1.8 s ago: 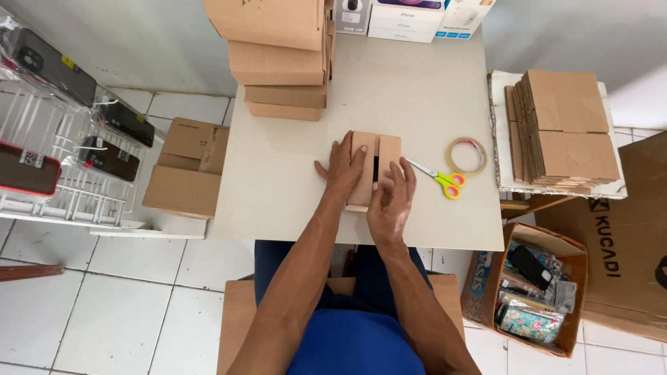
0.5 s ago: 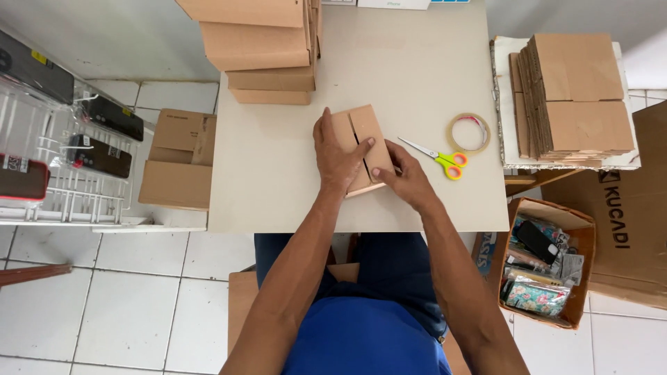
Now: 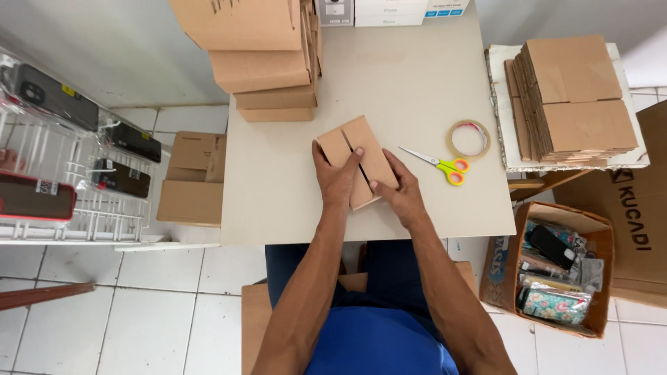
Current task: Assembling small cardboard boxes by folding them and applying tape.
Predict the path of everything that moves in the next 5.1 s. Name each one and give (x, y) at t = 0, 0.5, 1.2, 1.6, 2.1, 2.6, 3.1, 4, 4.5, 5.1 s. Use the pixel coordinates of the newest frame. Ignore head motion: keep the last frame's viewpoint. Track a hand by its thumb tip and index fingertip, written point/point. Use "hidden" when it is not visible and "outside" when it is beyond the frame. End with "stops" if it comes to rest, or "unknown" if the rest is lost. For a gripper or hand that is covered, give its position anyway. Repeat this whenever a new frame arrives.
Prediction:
left hand: (367, 142)/(314, 137) (376, 153)/(343, 145) (355, 174)/(327, 138) (355, 193)/(333, 151) (359, 184)/(330, 147) (363, 186)/(327, 150) (360, 185)/(327, 150) stops
right hand: (369, 185)/(382, 152) (369, 195)/(403, 169) (362, 202)/(402, 153) (371, 192)/(397, 137) (372, 187)/(399, 151) (375, 186)/(396, 152) stops

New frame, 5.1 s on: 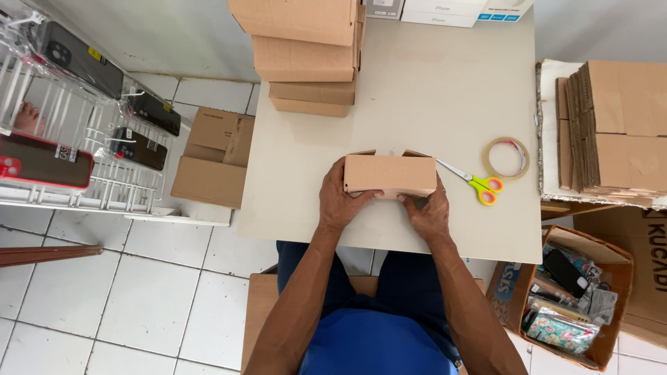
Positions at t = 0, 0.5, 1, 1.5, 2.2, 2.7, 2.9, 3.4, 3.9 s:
small brown cardboard box: (390, 175) (390, 175) (389, 175) (389, 175) (387, 173) (394, 201) (408, 201) (403, 194) (411, 208)
left hand: (386, 194)/(357, 155) (391, 193)/(358, 154) (391, 194)/(359, 153) (390, 193)/(358, 152) (390, 192)/(358, 153) (369, 163)/(371, 155) (382, 164)/(367, 162) (392, 180)/(368, 150) (400, 195)/(389, 149)
right hand: (397, 195)/(427, 166) (395, 194)/(427, 163) (396, 194)/(428, 162) (399, 196)/(431, 166) (396, 195)/(430, 165) (404, 211)/(428, 196) (418, 210)/(439, 203) (409, 243)/(418, 221) (420, 234)/(438, 202)

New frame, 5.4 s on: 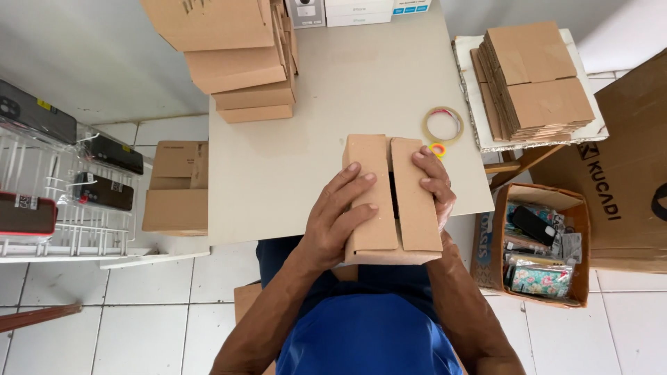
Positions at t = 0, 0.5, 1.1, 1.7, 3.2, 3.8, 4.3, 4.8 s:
small brown cardboard box: (392, 198) (378, 162) (364, 171) (366, 166) (366, 159) (368, 168) (363, 173) (358, 171)
left hand: (376, 225)/(376, 207) (363, 185)/(330, 129) (368, 168)/(333, 140) (363, 171)/(339, 142) (354, 155)/(353, 97) (337, 141)/(348, 130) (359, 130)/(358, 126) (363, 153)/(355, 124)
right hand: (440, 217)/(422, 182) (361, 209)/(387, 168) (357, 196)/(383, 157) (364, 196)/(368, 178) (353, 194)/(370, 185) (404, 179)/(402, 168) (382, 182)/(387, 167) (369, 195)/(373, 176)

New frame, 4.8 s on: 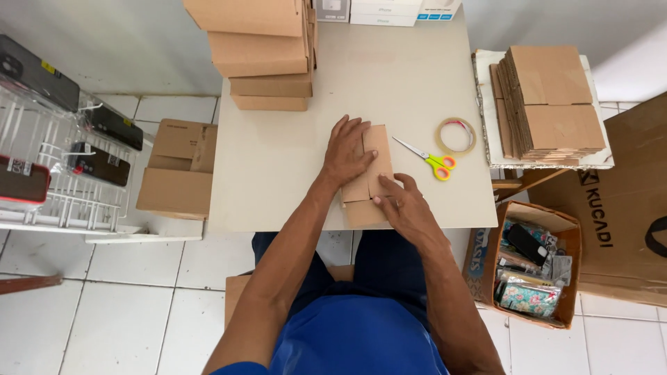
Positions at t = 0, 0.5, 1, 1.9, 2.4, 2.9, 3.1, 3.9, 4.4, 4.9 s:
small brown cardboard box: (367, 172) (365, 167) (364, 169) (375, 163) (378, 158) (369, 160) (367, 158) (360, 152) (356, 148) (359, 146)
left hand: (373, 155)/(368, 124) (363, 148)/(364, 125) (366, 147)/(359, 122) (361, 147)/(370, 128) (348, 141)/(359, 120) (362, 149)/(366, 122) (381, 160)/(355, 117) (365, 148)/(343, 122) (359, 141)/(346, 131) (357, 135)/(343, 127)
right hand: (376, 198)/(381, 178) (376, 197)/(382, 177) (371, 207)/(379, 166) (381, 207)/(397, 171) (394, 173)/(415, 160) (374, 188)/(379, 166) (375, 189)/(378, 168) (360, 186)/(372, 167) (361, 180)/(368, 163) (365, 183)/(377, 158)

